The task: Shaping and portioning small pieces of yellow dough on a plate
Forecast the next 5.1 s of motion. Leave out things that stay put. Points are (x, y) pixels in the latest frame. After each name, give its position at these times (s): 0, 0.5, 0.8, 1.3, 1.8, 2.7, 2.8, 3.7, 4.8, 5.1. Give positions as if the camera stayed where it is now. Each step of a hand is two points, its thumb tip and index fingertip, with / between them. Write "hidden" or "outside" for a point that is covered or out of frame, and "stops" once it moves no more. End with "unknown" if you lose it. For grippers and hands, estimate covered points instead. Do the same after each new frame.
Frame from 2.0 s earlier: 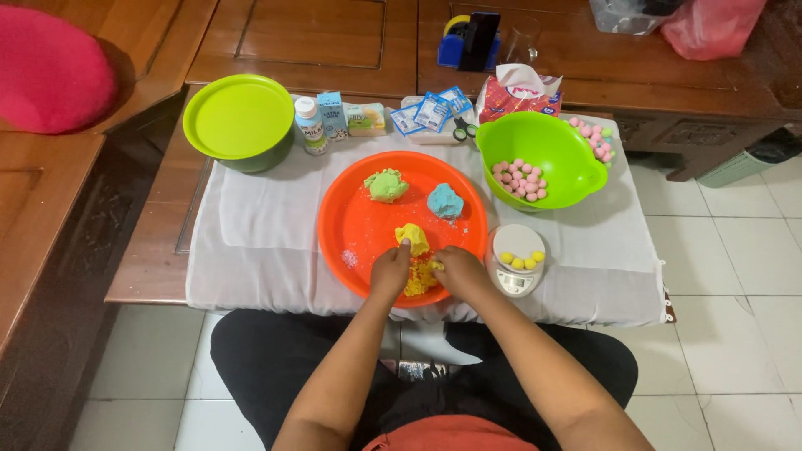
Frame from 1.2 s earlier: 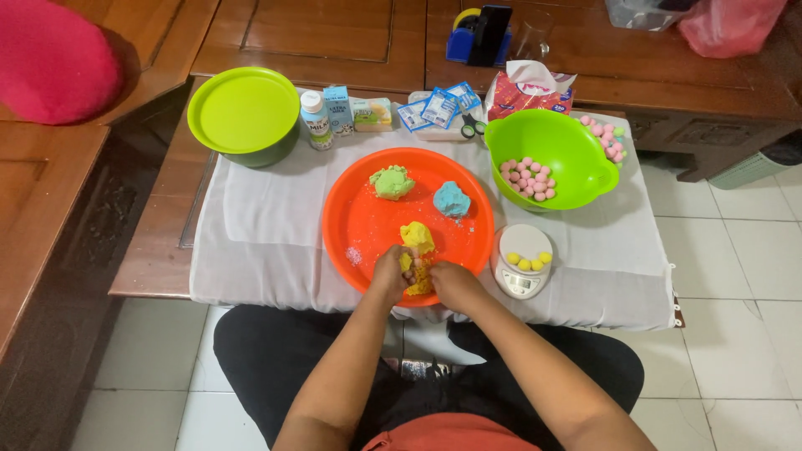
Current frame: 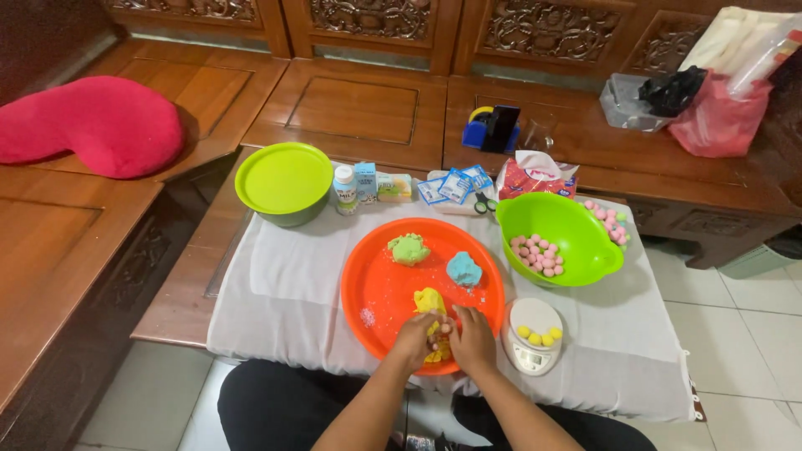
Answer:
left hand: (434, 311)/(443, 317) (437, 315)/(444, 317) (427, 305)/(441, 329) (418, 301)/(430, 321) (433, 317)/(436, 305) (422, 300)/(428, 328) (439, 311)/(447, 319) (423, 293)/(437, 302) (415, 303)/(423, 326) (410, 303)/(420, 330)
right hand: (452, 325)/(456, 307) (451, 322)/(456, 308) (450, 324)/(455, 311) (446, 320)/(451, 314) (448, 324)/(452, 314) (445, 321)/(450, 318) (445, 321)/(450, 317) (461, 309)/(461, 300) (446, 341)/(448, 345) (469, 324)/(466, 311)

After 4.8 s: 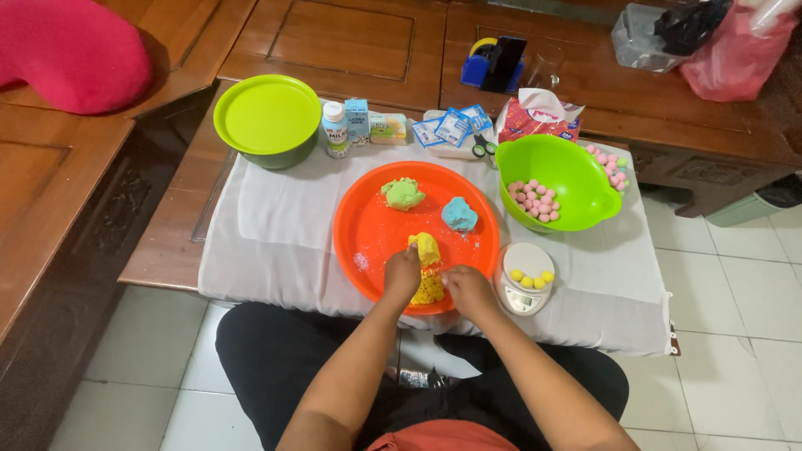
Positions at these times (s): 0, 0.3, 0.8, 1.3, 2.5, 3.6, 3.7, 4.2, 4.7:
small piece of yellow dough: hidden hidden hidden hidden (366, 262) hidden hidden hidden (419, 261)
left hand: (413, 244)/(420, 267) (408, 245)/(417, 271) (408, 257)/(415, 268) (390, 241)/(401, 248) (355, 241)/(367, 260) (406, 246)/(411, 264) (410, 247)/(414, 265) (420, 249)/(423, 245) (413, 237)/(425, 259)
right hand: (443, 282)/(445, 286) (465, 266)/(462, 255) (457, 286)/(448, 269) (436, 274)/(445, 283) (406, 297)/(410, 295) (433, 278)/(446, 290) (436, 284)/(439, 278) (445, 277)/(444, 275) (443, 258)/(441, 251)

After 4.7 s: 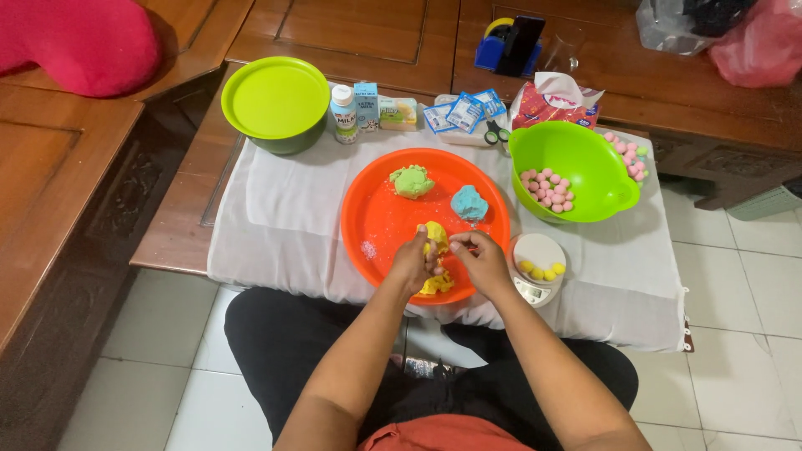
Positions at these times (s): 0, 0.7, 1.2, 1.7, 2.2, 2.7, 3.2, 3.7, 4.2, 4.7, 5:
small piece of yellow dough: (427, 249) hidden hidden hidden hidden hidden hidden hidden (427, 246) (443, 246) (446, 243)
left hand: (421, 225)/(433, 247) (438, 233)/(442, 259) (389, 231)/(402, 253) (374, 228)/(384, 251) (383, 238)/(394, 239) (410, 226)/(427, 239) (418, 227)/(427, 246) (429, 245)/(432, 231) (428, 228)/(430, 230) (432, 225)/(451, 237) (440, 232)/(444, 243)
right hand: (451, 247)/(450, 240) (445, 259)/(441, 254) (447, 274)/(444, 270) (414, 287)/(416, 292) (415, 278)/(419, 277) (445, 281)/(442, 269) (447, 267)/(453, 272) (452, 269)/(453, 270) (457, 254)/(458, 254) (444, 253)/(440, 238) (443, 253)/(442, 237)

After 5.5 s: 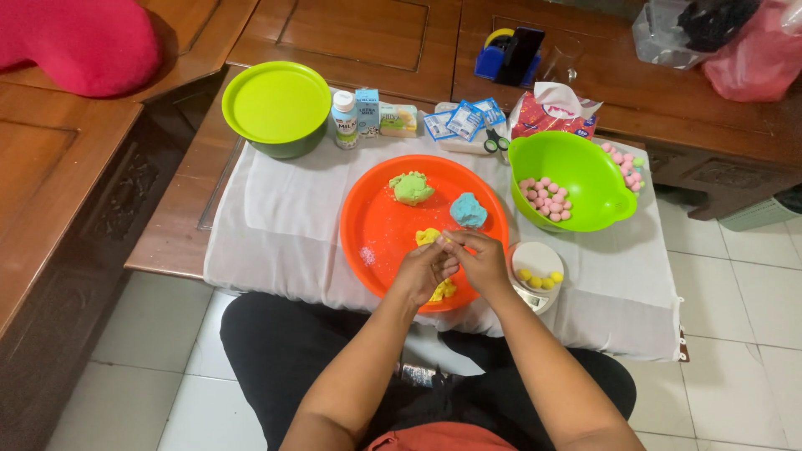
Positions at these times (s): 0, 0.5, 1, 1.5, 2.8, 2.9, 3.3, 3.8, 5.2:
left hand: (444, 236)/(448, 248) (444, 234)/(449, 246) (444, 237)/(448, 249) (441, 230)/(451, 246) (435, 224)/(445, 243) (439, 225)/(446, 243) (441, 229)/(447, 244) (444, 227)/(451, 241) (420, 243)/(425, 253)
right hand: (445, 245)/(444, 235) (448, 246)/(446, 236) (445, 254)/(447, 239) (443, 247)/(445, 235) (443, 247)/(444, 231) (442, 244)/(444, 232) (450, 243)/(450, 231) (447, 241)/(446, 230) (523, 263)/(525, 259)

